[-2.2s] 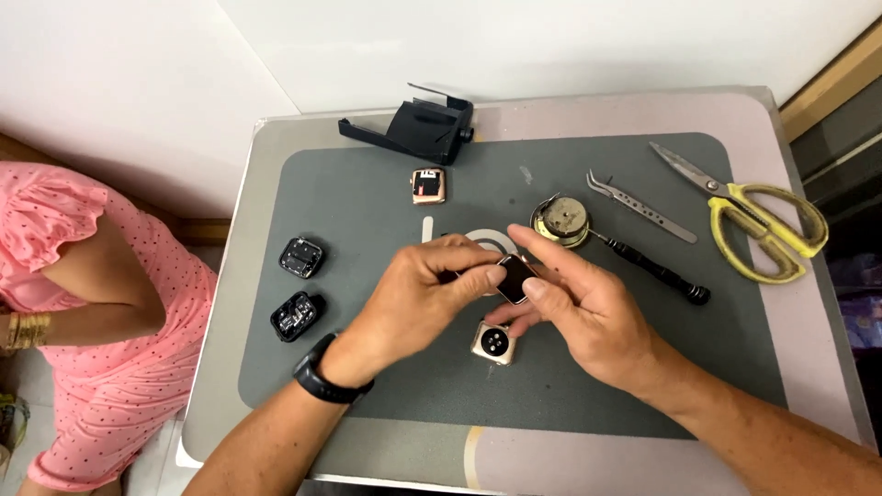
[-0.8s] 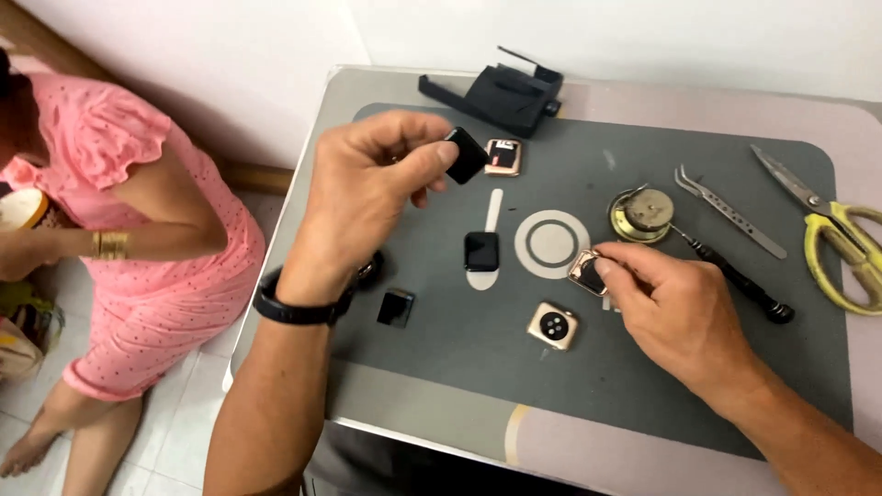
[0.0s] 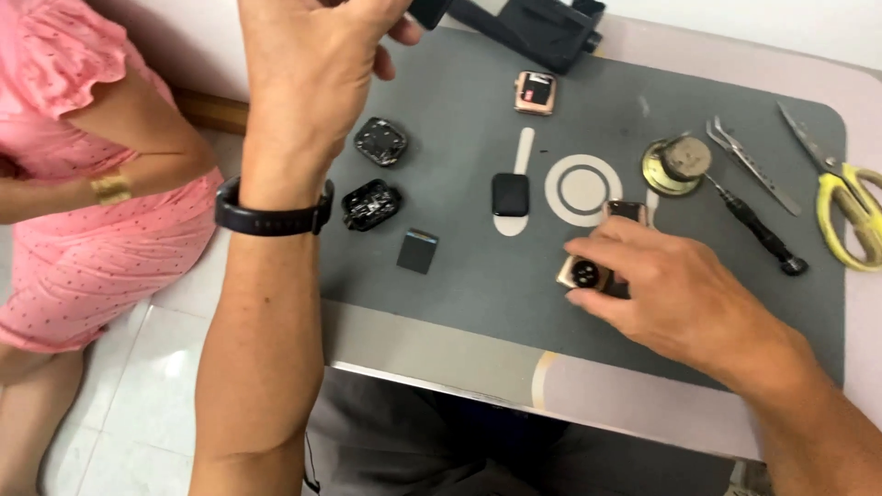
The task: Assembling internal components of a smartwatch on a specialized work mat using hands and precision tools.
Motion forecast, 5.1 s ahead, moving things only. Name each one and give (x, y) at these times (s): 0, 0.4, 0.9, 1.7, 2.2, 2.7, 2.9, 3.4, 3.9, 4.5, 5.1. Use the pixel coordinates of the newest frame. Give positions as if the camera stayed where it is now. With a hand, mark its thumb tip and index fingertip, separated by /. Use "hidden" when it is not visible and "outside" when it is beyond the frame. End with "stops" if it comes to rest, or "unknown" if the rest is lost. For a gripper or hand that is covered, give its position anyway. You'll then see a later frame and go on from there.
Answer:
black watch display panel: (429, 11) (496, 26) (579, 145) (599, 223) (610, 217) (617, 220) (613, 221) (613, 224) (616, 221) (612, 230) (605, 227)
gold watch case: (584, 273) (584, 275) (605, 225) (607, 227) (612, 220) (620, 219) (616, 219) (616, 221) (619, 218) (616, 224) (609, 230)
left hand: outside (478, 12)/(461, 35) (576, 134)/(589, 102) (600, 213)/(621, 207) (614, 203)/(631, 182) (620, 212)/(640, 195) (615, 217)/(637, 194) (618, 214)/(630, 198) (623, 219)/(639, 198) (620, 222)/(637, 213) (619, 222)/(649, 197)
right hand: (576, 302)/(570, 248) (583, 286)/(569, 246) (617, 221)/(587, 196) (626, 204)/(573, 210) (634, 207)/(588, 206) (602, 244)/(606, 172) (616, 237)/(589, 186) (613, 242)/(606, 177) (614, 245)/(618, 166) (593, 254)/(607, 173) (634, 230)/(577, 191)

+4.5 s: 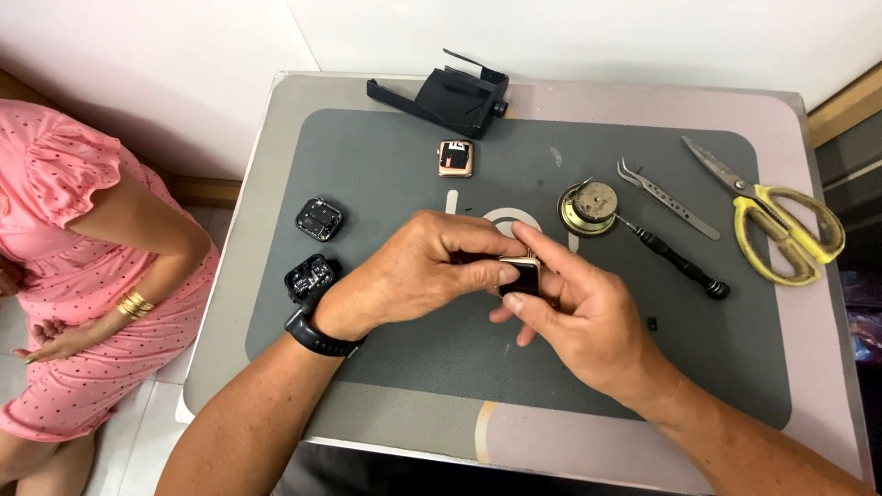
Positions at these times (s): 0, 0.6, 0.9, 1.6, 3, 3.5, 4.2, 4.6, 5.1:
black watch display panel: (520, 278) (504, 279) (501, 283) (504, 280) (524, 278) (529, 257) (536, 248) (533, 248) (528, 237)
gold watch case: (521, 273) (507, 282) (501, 287) (507, 283) (524, 269) (528, 249) (534, 242) (535, 252) (530, 245)
left hand: (515, 274)/(533, 262) (507, 276)/(532, 250) (503, 282)/(525, 254) (509, 281)/(531, 254) (524, 289)/(508, 275) (521, 268)/(521, 273) (537, 268)/(551, 234) (523, 255)/(539, 227) (517, 241)/(527, 205)
right hand: (511, 301)/(515, 225) (531, 279)/(486, 246) (526, 284)/(485, 248) (512, 300)/(493, 245) (528, 297)/(523, 225) (547, 265)/(550, 197) (552, 264)/(543, 224) (551, 257)/(543, 220) (542, 268)/(546, 214)

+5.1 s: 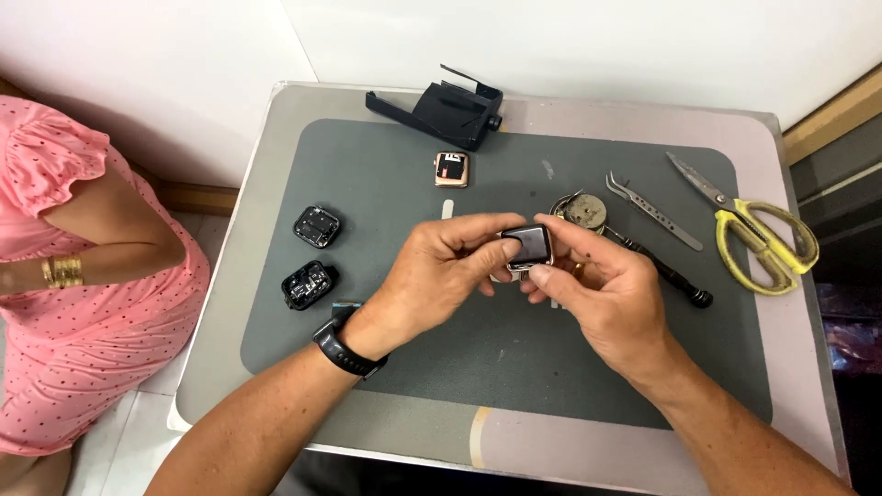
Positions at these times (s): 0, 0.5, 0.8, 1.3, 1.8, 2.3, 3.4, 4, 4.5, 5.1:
black watch display panel: (525, 245) (523, 241) (525, 238) (491, 205) (526, 253) (513, 232) (506, 223) (494, 235) hidden hidden
gold watch case: (528, 254) (530, 252) (530, 257) (533, 249) (551, 262) (555, 261) (555, 254) (554, 256) (551, 261) (543, 258)
left hand: (516, 249)/(525, 215) (509, 238)/(514, 231) (511, 236)/(510, 250) (481, 207)/(478, 214) (517, 269)/(523, 269) (509, 255)/(513, 229) (497, 235)/(489, 230) (478, 232)/(484, 215) (550, 281)/(544, 233) (539, 278)/(539, 241)
right hand: (539, 276)/(542, 224) (538, 277)/(539, 226) (548, 261)/(540, 233) (553, 250)/(540, 240) (557, 248)/(543, 239) (555, 251)/(539, 236) (601, 222)/(539, 223) (586, 233)/(540, 228) (576, 247)/(547, 213) (570, 251)/(550, 214)

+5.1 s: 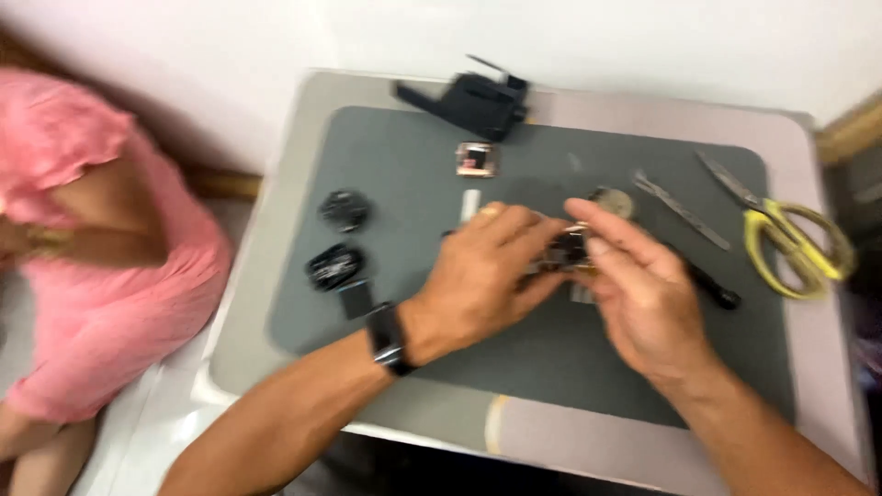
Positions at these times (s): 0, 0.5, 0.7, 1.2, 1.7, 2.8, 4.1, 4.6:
gold watch case: (566, 249) (510, 327) (493, 329) (496, 317) stops
black watch circuit module with flex tabs: (335, 266) (335, 266) (335, 266) (335, 266) (439, 265) (502, 277) (498, 281) (514, 263)
left hand: (563, 267)/(565, 230) (502, 351)/(488, 333) (499, 351)/(471, 339) (339, 298)/(322, 258) (429, 298)/(426, 244) (499, 305)/(507, 251) (491, 311)/(488, 245) (403, 256)/(379, 202)
right hand: (595, 243)/(576, 205) (554, 274)/(535, 261) (533, 295)/(518, 283) (529, 292)/(513, 280) (521, 318)/(506, 272) (538, 267)/(514, 267) (535, 276)/(523, 256) (550, 267)/(544, 246)

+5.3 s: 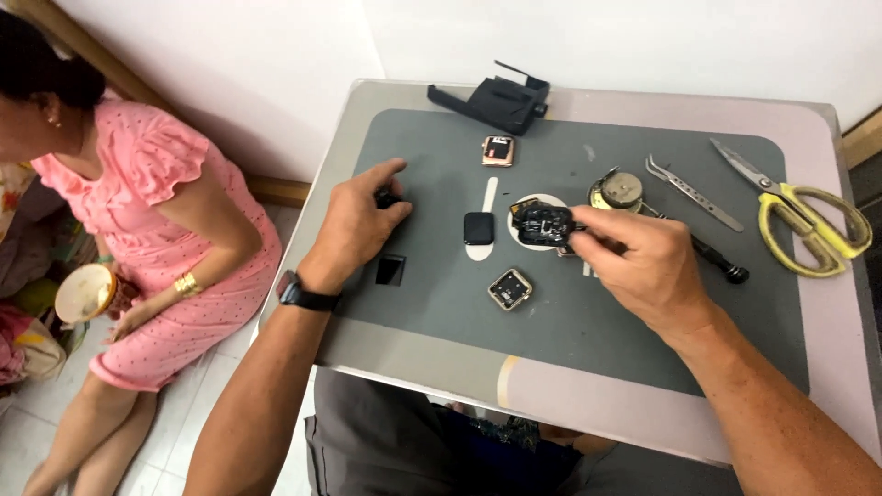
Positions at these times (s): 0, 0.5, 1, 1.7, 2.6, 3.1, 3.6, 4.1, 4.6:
black watch circuit module with flex tabs: (544, 225) (568, 203) (573, 205) (601, 184) (596, 183) (588, 185) (579, 197) (553, 223) (575, 238)
black open watch case: (387, 197) (525, 184) (527, 185) (527, 182) (523, 182) (520, 188) (496, 243) hidden hidden
curved metal tweezers: (695, 196) (695, 196) (695, 196) (695, 196) (695, 196) (695, 196) (695, 196) (695, 196) (686, 176)
left hand: (408, 206)/(405, 163) (520, 208)/(538, 164) (522, 207)/(542, 146) (511, 206)/(542, 151) (513, 185)/(533, 157) (520, 188)/(531, 165) (502, 257)/(513, 254) (547, 247)/(562, 191) (570, 259)/(581, 214)
right hand: (578, 231)/(572, 212) (595, 214)/(602, 190) (609, 212)/(604, 190) (629, 201)/(622, 172) (629, 198)/(626, 176) (622, 201)/(619, 180) (607, 207)/(609, 187) (585, 232)/(577, 214) (697, 183)/(699, 181)

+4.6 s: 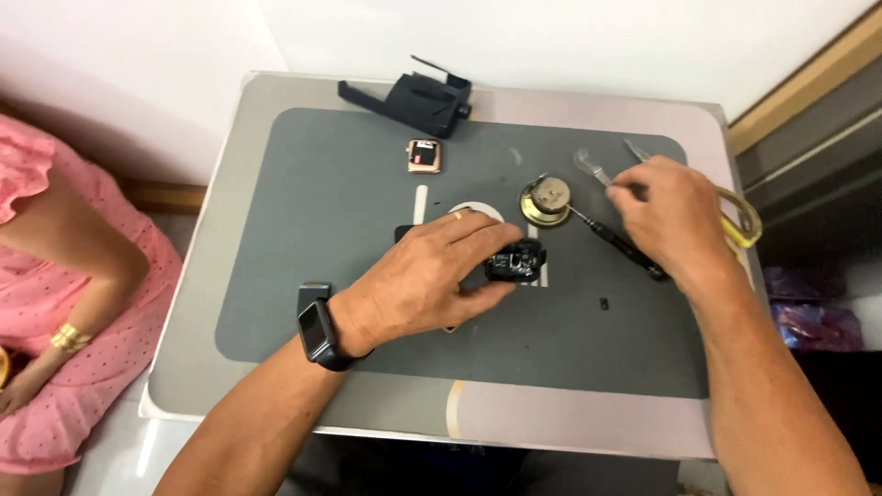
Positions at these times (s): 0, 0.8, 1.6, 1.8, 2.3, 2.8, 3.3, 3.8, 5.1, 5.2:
black watch circuit module with flex tabs: (514, 260) (487, 239) (492, 252) (492, 252) (492, 244) (486, 240) (477, 223) (484, 246) (491, 244) (492, 244)
curved metal tweezers: (606, 179) (551, 248) (536, 257) (537, 250) (537, 247) (537, 244) (538, 241) (536, 243) (538, 236) (538, 236)
left hand: (510, 282)/(518, 236) (483, 261)/(492, 212) (488, 275)/(500, 227) (489, 275)/(500, 228) (489, 272)/(495, 213) (481, 262)/(489, 202) (476, 256)/(485, 190) (479, 271)/(499, 212) (487, 271)/(506, 212) (487, 271)/(506, 212)
right hand: (618, 187)/(618, 184) (557, 253)/(556, 230) (544, 254)/(537, 248) (545, 253)/(543, 238) (703, 291)/(719, 309) (754, 345)/(762, 395) (551, 243)/(543, 231) (549, 240)/(546, 236) (546, 248)/(542, 223) (545, 247)/(543, 221)

